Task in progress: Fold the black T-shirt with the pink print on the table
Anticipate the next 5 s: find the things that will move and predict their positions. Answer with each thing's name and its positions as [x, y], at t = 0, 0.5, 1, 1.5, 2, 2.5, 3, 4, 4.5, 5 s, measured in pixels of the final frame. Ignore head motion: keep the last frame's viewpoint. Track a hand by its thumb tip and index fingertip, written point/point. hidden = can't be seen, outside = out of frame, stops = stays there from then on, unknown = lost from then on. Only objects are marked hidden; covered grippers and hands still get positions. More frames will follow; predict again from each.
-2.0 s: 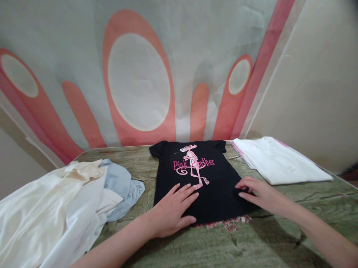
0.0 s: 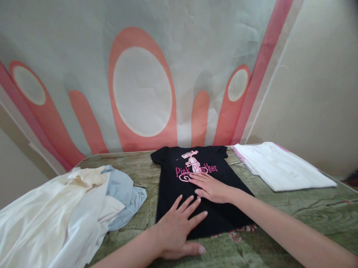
right hand: [197, 191]/[189, 181] [215, 175]/[211, 167] [240, 192]/[232, 185] [235, 200]/[229, 200] [232, 197]/[231, 199] [233, 198]/[232, 201] [235, 199]/[233, 195] [235, 195]/[238, 197] [235, 194]/[236, 196] [253, 196]/[253, 193]

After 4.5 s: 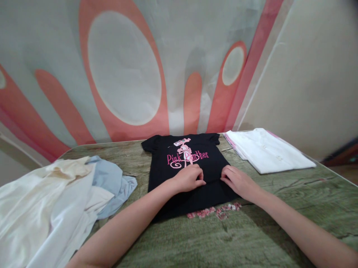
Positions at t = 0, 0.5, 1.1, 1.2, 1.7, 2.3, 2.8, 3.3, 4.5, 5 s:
left hand: [206, 184]/[202, 181] [203, 182]/[206, 183] [214, 194]/[214, 185] [213, 194]/[215, 185] [218, 206]/[213, 198] [211, 203]/[208, 201] [211, 205]/[208, 203] [212, 207]/[209, 203] [193, 214]/[193, 213] [181, 197]/[184, 197]
right hand: [223, 178]/[224, 181] [239, 179]/[239, 177] [241, 180]/[249, 181] [242, 181]/[250, 180] [242, 181]/[249, 180] [244, 182]/[248, 181] [243, 182]/[248, 181] [243, 182]/[248, 181] [216, 205]/[214, 208] [215, 210]/[204, 205]

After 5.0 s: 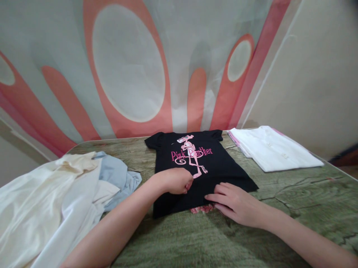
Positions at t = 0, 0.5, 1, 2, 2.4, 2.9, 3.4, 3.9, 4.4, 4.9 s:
left hand: [184, 192]/[188, 192] [190, 163]/[191, 160] [188, 147]/[186, 147] [213, 187]/[215, 188] [227, 210]/[227, 194] [251, 232]/[247, 199] [250, 231]/[248, 199] [251, 235]/[248, 201] [203, 233]/[208, 201] [198, 245]/[207, 210]
right hand: [219, 205]/[207, 201] [221, 205]/[206, 206] [219, 208]/[203, 207] [222, 213]/[208, 212] [233, 180]/[226, 181] [234, 160]/[224, 159] [220, 151]/[216, 148] [208, 151]/[203, 149] [196, 172]/[186, 176] [181, 169]/[170, 175]

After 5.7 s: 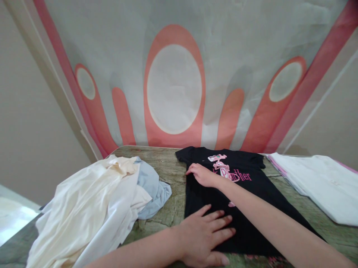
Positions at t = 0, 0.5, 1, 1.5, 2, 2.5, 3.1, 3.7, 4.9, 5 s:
black T-shirt with pink print: [229, 191] [229, 190] [229, 191] [229, 191] [229, 191] [232, 189] [236, 212] [234, 212] [230, 213] [230, 214]
right hand: [197, 173]/[186, 174] [196, 175]/[187, 176] [211, 192]/[202, 192] [209, 219]/[198, 200] [213, 239]/[199, 211] [238, 209]/[232, 189] [243, 247]/[235, 214] [251, 159]/[249, 160] [241, 153]/[242, 155] [241, 153]/[241, 155]

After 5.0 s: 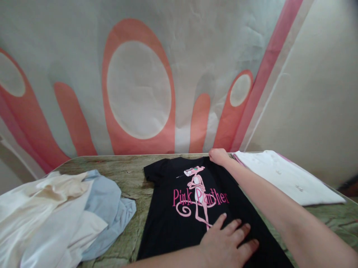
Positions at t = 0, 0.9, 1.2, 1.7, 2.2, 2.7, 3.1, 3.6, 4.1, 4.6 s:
left hand: [253, 264]/[259, 244] [252, 262]/[259, 245] [250, 261]/[259, 244] [235, 190]/[225, 175] [235, 185]/[225, 171] [234, 185]/[225, 171] [234, 185]/[224, 171] [235, 185]/[225, 171] [232, 187]/[225, 171] [209, 184]/[208, 172]
right hand: [211, 156]/[212, 157] [220, 161]/[220, 162] [219, 159]/[221, 160] [234, 166]/[238, 169] [241, 169]/[240, 168] [235, 163]/[236, 164] [234, 161]/[234, 160] [236, 171]/[230, 166] [227, 175]/[220, 168] [211, 182]/[208, 170]

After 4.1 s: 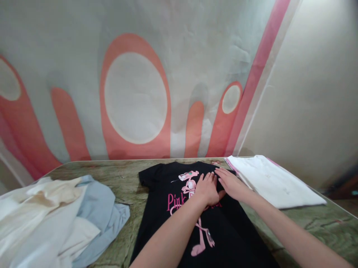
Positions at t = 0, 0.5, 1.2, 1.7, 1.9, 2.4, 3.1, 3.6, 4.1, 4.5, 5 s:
left hand: [224, 191]/[218, 175] [202, 188]/[202, 177] [172, 165]/[168, 166] [168, 162]/[167, 163] [169, 163]/[168, 163] [161, 168]/[157, 170] [173, 166]/[169, 164] [174, 164]/[171, 162] [150, 170]/[147, 172] [149, 172]/[147, 170] [147, 170]/[145, 172]
right hand: [220, 179]/[214, 172] [204, 187]/[202, 175] [182, 224]/[178, 201] unknown

